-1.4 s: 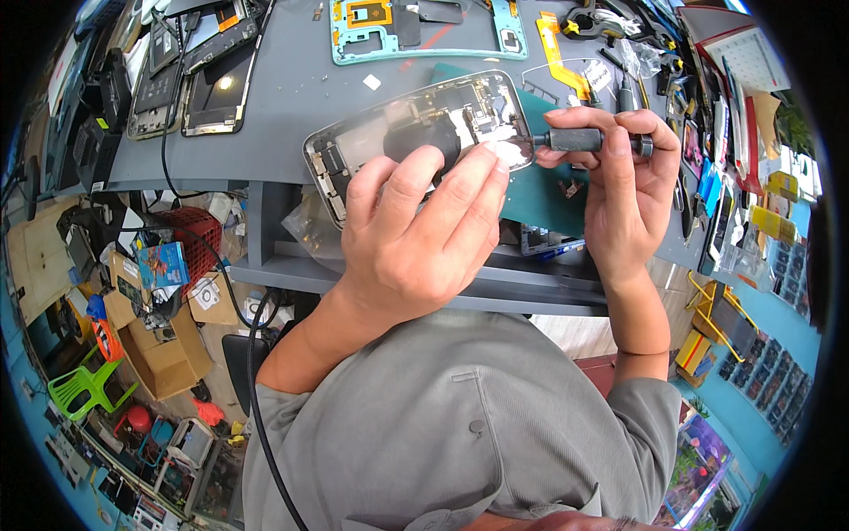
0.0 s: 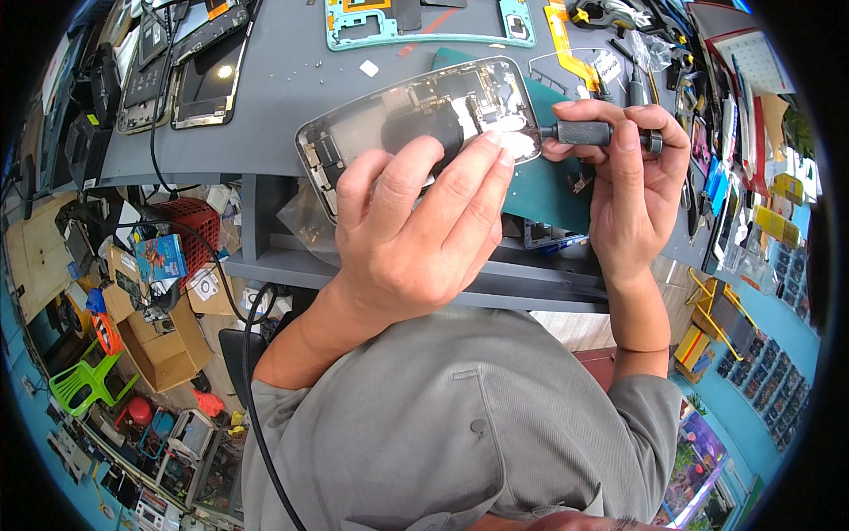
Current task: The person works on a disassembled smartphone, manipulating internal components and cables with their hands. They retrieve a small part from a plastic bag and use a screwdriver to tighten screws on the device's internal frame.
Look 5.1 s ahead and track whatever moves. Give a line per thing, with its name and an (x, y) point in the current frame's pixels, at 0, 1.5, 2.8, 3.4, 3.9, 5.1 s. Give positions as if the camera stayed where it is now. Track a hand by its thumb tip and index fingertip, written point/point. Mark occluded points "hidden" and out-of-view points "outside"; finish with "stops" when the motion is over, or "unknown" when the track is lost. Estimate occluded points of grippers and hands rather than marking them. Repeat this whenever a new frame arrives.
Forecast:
dark gray precision screwdriver: (593, 134) (598, 151) (622, 151) (617, 154) (613, 154) (595, 129)
right hand: (626, 129)/(627, 101) (640, 140)/(627, 105) (659, 149)/(667, 116) (641, 154)/(666, 125) (632, 152)/(661, 125) (562, 139)/(604, 93)

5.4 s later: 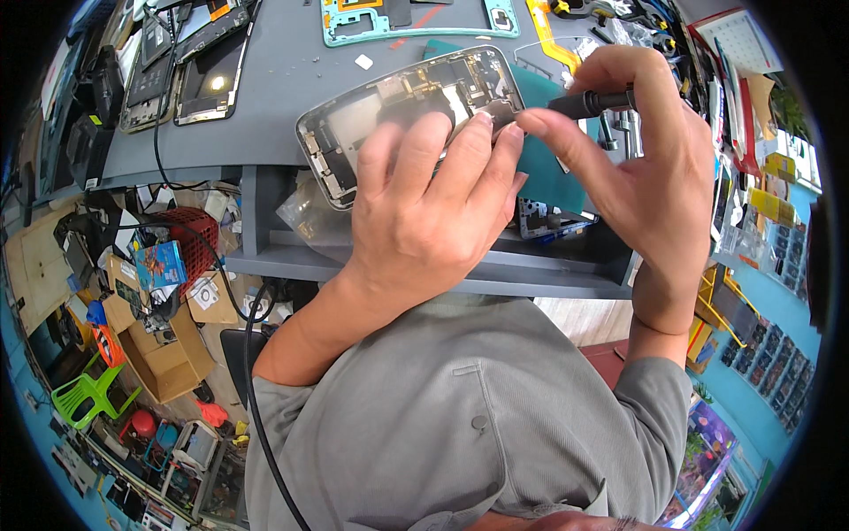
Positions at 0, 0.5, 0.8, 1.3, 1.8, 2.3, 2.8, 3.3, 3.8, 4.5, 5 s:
dark gray precision screwdriver: (581, 105) (586, 102) (587, 105) (586, 103) (466, 2) (393, 8) (576, 51) (578, 139) (575, 142) (576, 140) (583, 138)
left hand: (495, 181)/(510, 135) (496, 181)/(510, 135) (502, 180)/(512, 137) (504, 177)/(515, 130) (506, 181)/(506, 137) (500, 199)/(510, 162) (479, 170)/(479, 154) (464, 164)/(469, 146) (457, 167)/(470, 148) (459, 168)/(470, 146) (467, 167)/(470, 137)
right hand: (550, 115)/(582, 66) (546, 112)/(583, 63) (546, 118)/(581, 63) (548, 117)/(579, 65) (438, 29)/outside (365, 36)/outside (538, 62)/(574, 11) (542, 148)/(590, 101) (544, 152)/(587, 109) (543, 149)/(585, 106) (549, 145)/(594, 101)

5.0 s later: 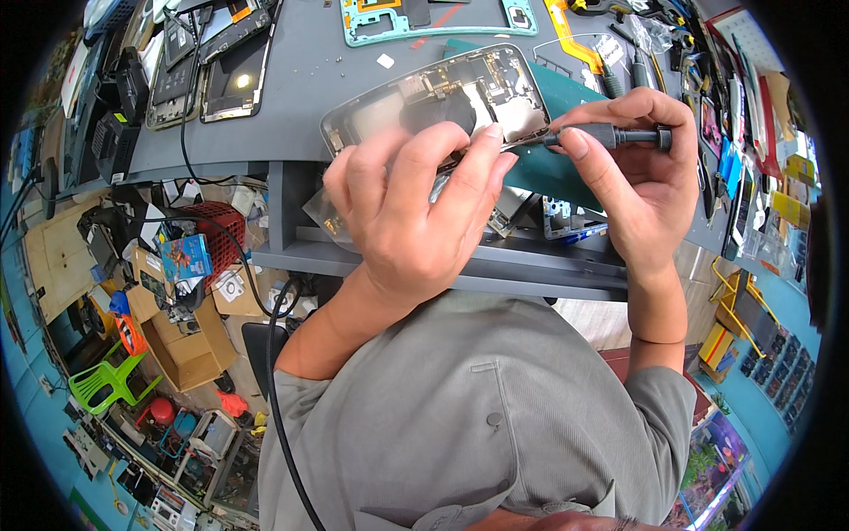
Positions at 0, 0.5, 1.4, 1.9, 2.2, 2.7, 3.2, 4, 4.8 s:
dark gray precision screwdriver: (602, 135) (594, 146) (579, 151) (558, 134) (561, 129) (557, 139) (556, 138) (368, 2) (587, 69)
left hand: (488, 164)/(490, 135) (486, 164)/(498, 130) (483, 164)/(501, 129) (485, 162)/(502, 127) (486, 161)/(501, 127) (487, 161)/(502, 126) (493, 158)/(503, 124) (519, 189)/(511, 159) (489, 160)/(483, 141)
right hand: (569, 143)/(612, 99) (553, 154)/(611, 106) (549, 163)/(577, 112) (529, 162)/(551, 96) (530, 154)/(554, 92) (537, 152)/(553, 95) (526, 149)/(544, 93) (357, 27)/outside (558, 76)/(586, 24)

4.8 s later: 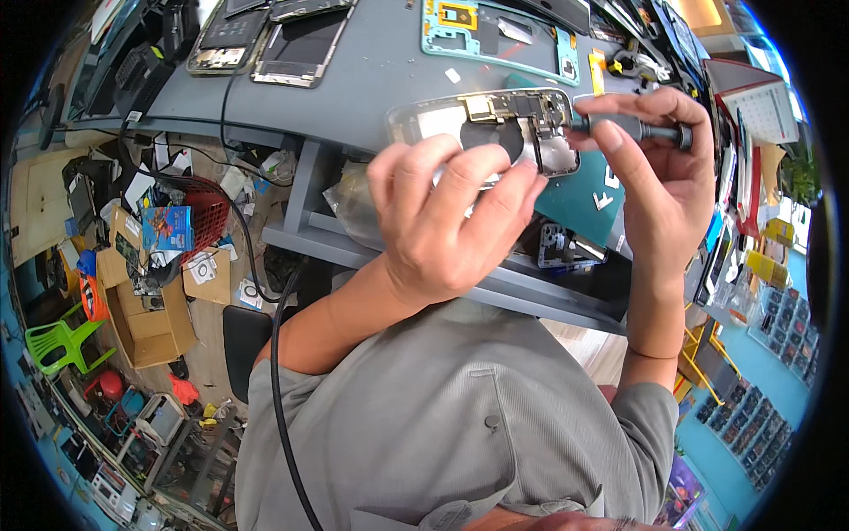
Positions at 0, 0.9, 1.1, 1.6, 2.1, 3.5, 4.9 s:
dark gray precision screwdriver: (626, 127) (598, 172) (599, 171) (599, 172) (625, 162) (608, 137) (607, 138)
left hand: (522, 185)/(528, 166) (505, 185)/(520, 169) (504, 185)/(519, 168) (508, 185)/(520, 166) (517, 193)/(532, 166) (520, 188)/(538, 161) (528, 192)/(542, 160)
right hand: (603, 128)/(633, 92) (581, 172)/(607, 140) (582, 173)/(608, 140) (582, 173)/(608, 140) (602, 156)/(633, 137) (578, 148)/(615, 105) (576, 146)/(607, 96)

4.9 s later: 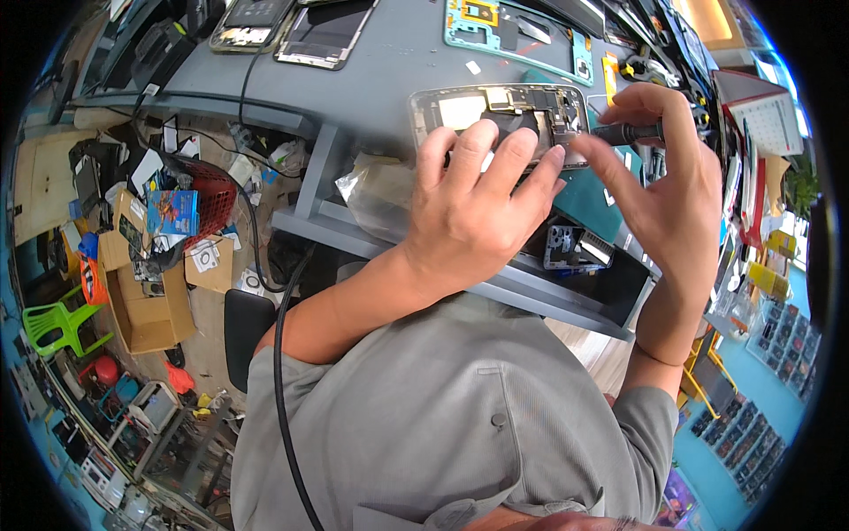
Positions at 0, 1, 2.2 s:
dark gray precision screwdriver: (618, 134) (460, 19) (611, 167)
left hand: (540, 185)/(555, 154) (548, 195)/(548, 171) (518, 176)/(535, 161)
right hand: (588, 141)/(619, 94) (445, 33)/outside (596, 162)/(616, 144)

